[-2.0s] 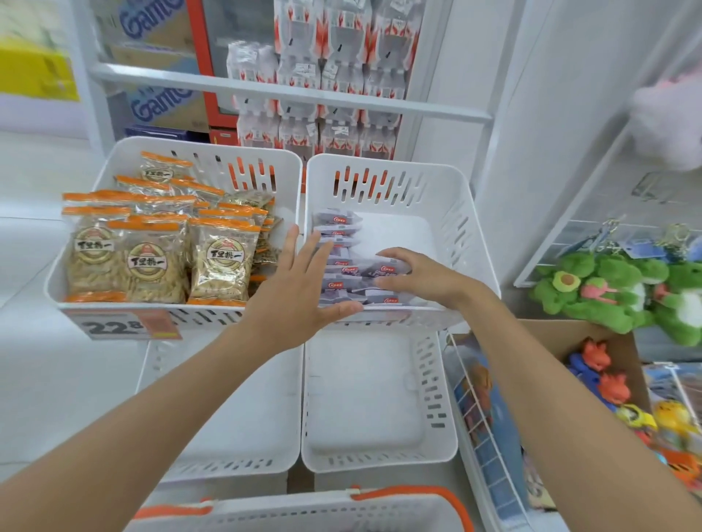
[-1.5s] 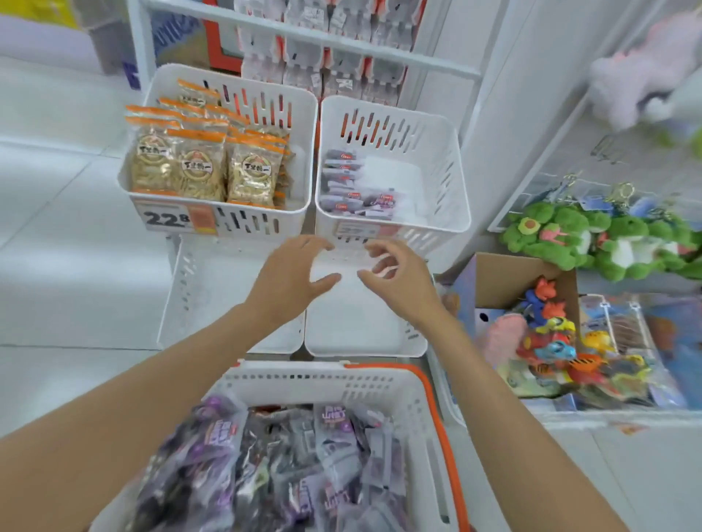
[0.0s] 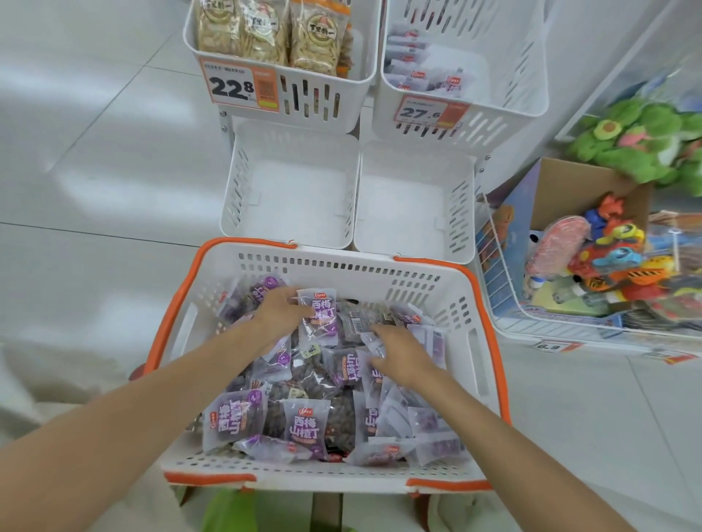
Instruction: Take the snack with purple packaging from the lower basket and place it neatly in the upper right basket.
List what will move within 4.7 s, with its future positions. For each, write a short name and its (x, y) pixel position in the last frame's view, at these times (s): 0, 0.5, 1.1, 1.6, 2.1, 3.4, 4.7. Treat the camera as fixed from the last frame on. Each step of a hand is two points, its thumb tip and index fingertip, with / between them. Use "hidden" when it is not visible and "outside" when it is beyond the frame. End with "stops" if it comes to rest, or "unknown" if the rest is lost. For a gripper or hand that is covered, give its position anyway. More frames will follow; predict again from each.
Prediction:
purple snack packets: (318, 316) (342, 305) (324, 270) (407, 135) (505, 5) (445, 58) (445, 58)
left hand: (311, 317)/(312, 302) (334, 283)/(341, 283) (341, 276)/(328, 263) (409, 169)/(398, 127) (440, 99)/(420, 28) (393, 176)/(383, 140) (346, 293)/(330, 301)
right hand: (373, 360)/(372, 332) (352, 279)/(344, 274) (336, 282)/(342, 278) (396, 160)/(412, 127) (491, 28)/outside (426, 165)/(429, 147) (406, 294)/(401, 302)

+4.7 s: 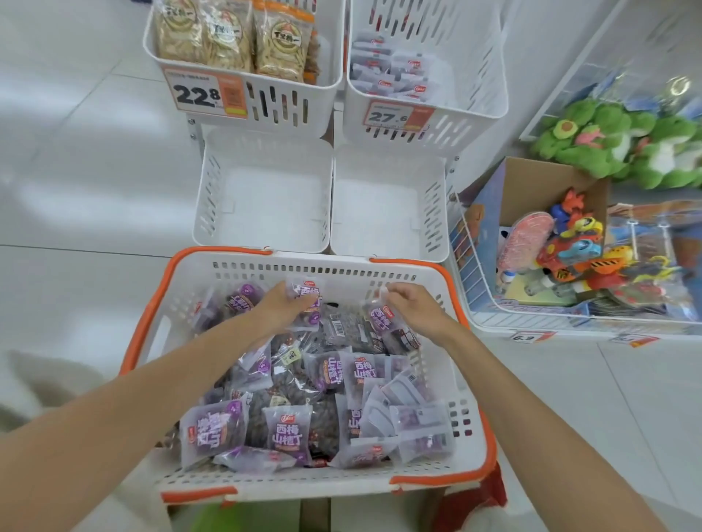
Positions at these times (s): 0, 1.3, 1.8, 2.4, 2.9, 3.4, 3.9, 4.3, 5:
purple snack packets: (304, 298) (379, 140) (435, 2) (406, 56) (406, 50) stops
purple snack packets: hidden hidden hidden hidden hidden hidden (321, 321) (283, 312) (336, 240)
left hand: (323, 297)/(308, 305) (387, 184)/(391, 162) (405, 89)/(377, 4) (401, 77)/(377, 2) (364, 133)/(355, 104) (276, 309)/(270, 277) (331, 347)/(315, 334) (296, 328)/(289, 317) (345, 284)/(332, 236)
right hand: (382, 295)/(379, 303) (368, 154)/(370, 128) (421, 20)/outside (402, 54)/(407, 39) (400, 132)/(401, 111) (344, 371)/(337, 343) (310, 316)/(317, 317) (337, 373)/(351, 360) (341, 256)/(335, 229)

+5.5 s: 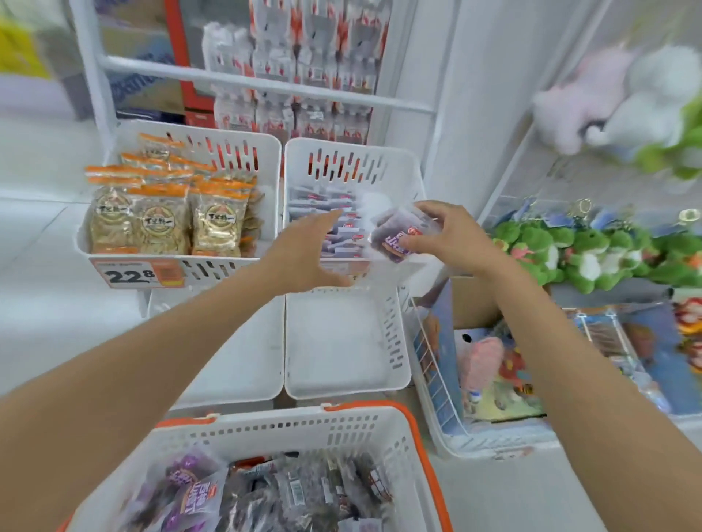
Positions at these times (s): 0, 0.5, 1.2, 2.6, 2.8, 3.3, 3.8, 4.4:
purple snack packets: (399, 234) (395, 251) (386, 250) hidden hidden hidden hidden hidden
purple snack packets: hidden hidden hidden (267, 486) (268, 500) (258, 509) (266, 496) (304, 476)
left hand: (357, 281)/(343, 208) (354, 269)/(342, 222) (349, 276)/(343, 244) (284, 507)/(278, 496) (277, 512)/(280, 493) (264, 502)/(256, 496) (247, 447)/(287, 467) (312, 511)/(309, 453)
right hand: (398, 244)/(401, 220) (387, 247)/(388, 241) (382, 260)/(377, 241) (330, 531)/(322, 497) outside (339, 523)/(346, 499) (296, 519)/(300, 523) (296, 488)/(309, 404)

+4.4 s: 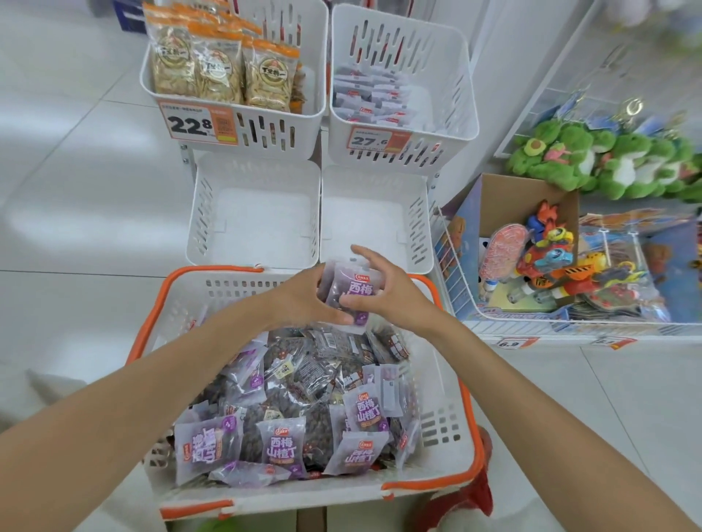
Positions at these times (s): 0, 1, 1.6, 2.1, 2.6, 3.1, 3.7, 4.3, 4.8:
purple snack packets: (351, 290) (432, 109) (427, 113) (423, 116) (421, 100) hidden hidden hidden hidden
purple snack packets: hidden hidden hidden hidden hidden hidden (326, 349) (282, 319) (344, 222)
left hand: (354, 322)/(351, 287) (397, 141)/(390, 95) (397, 138)/(389, 96) (400, 130)/(387, 96) (373, 174)/(367, 149) (276, 330)/(266, 310) (335, 375)/(332, 339) (293, 322)/(290, 324) (343, 259)/(345, 240)
right hand: (342, 304)/(352, 249) (426, 128)/(425, 106) (422, 131)/(417, 110) (417, 137)/(412, 111) (417, 167)/(408, 145) (332, 370)/(326, 349) (339, 339)/(345, 341) (341, 357)/(343, 339) (347, 239)/(351, 219)

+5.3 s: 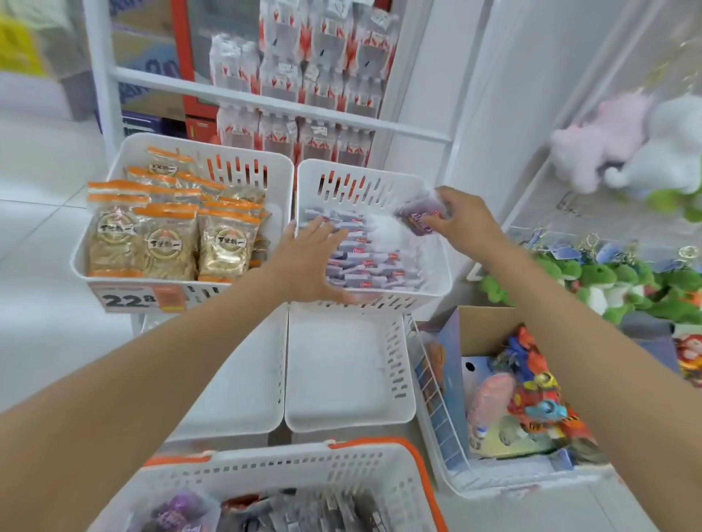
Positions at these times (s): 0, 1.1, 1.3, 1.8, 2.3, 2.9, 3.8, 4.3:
purple snack packets: (420, 213) (393, 263) hidden hidden hidden hidden hidden hidden
purple snack packets: outside outside outside outside outside outside (410, 207) (382, 220)
left hand: (360, 298)/(347, 227) (320, 372)/(320, 351) (257, 486)/(258, 456) outside outside outside/(282, 484) (361, 302)/(356, 243) (362, 291)/(354, 245)
right hand: (420, 221)/(432, 217) (359, 390)/(359, 355) (332, 529)/(334, 478) outside outside outside/(295, 477) (401, 223)/(409, 199) (383, 224)/(382, 213)

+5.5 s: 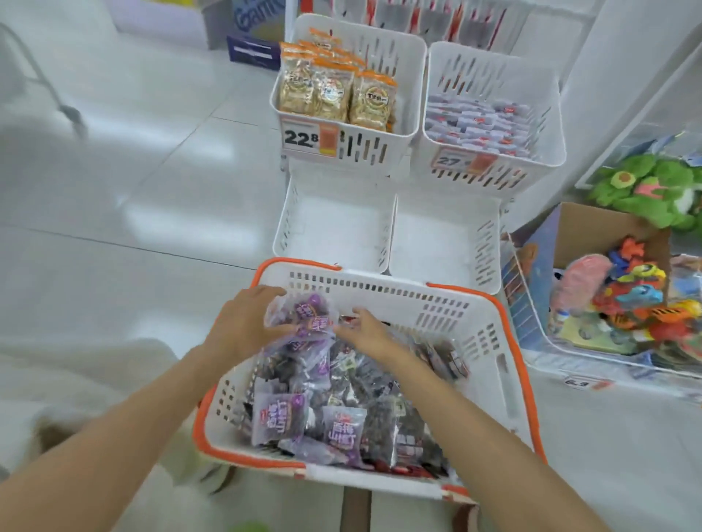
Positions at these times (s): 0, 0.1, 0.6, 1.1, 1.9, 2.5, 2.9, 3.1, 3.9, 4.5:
purple snack packets: (315, 325) (313, 326) (300, 299) (244, 295) (266, 300) (308, 283) (342, 261) (365, 245) (501, 41) (456, 72)
purple snack packet: hidden hidden hidden hidden (306, 347) (345, 278) (356, 280) (388, 259) (514, 78) (484, 89)
left hand: (294, 327)/(281, 291) (280, 328)/(267, 292) (310, 322)/(296, 290) (257, 311)/(250, 295) (282, 312)/(268, 291) (324, 277)/(321, 279) (359, 262)/(341, 275) (379, 277)/(356, 250) (501, 57)/(497, 52) (452, 77)/(450, 65)
right hand: (332, 327)/(353, 308) (318, 322)/(341, 311) (313, 304)/(310, 284) (296, 339)/(292, 336) (319, 349)/(330, 353) (368, 294)/(367, 279) (369, 289)/(371, 277) (375, 263)/(395, 216) (505, 87)/(517, 51) (489, 93)/(491, 77)

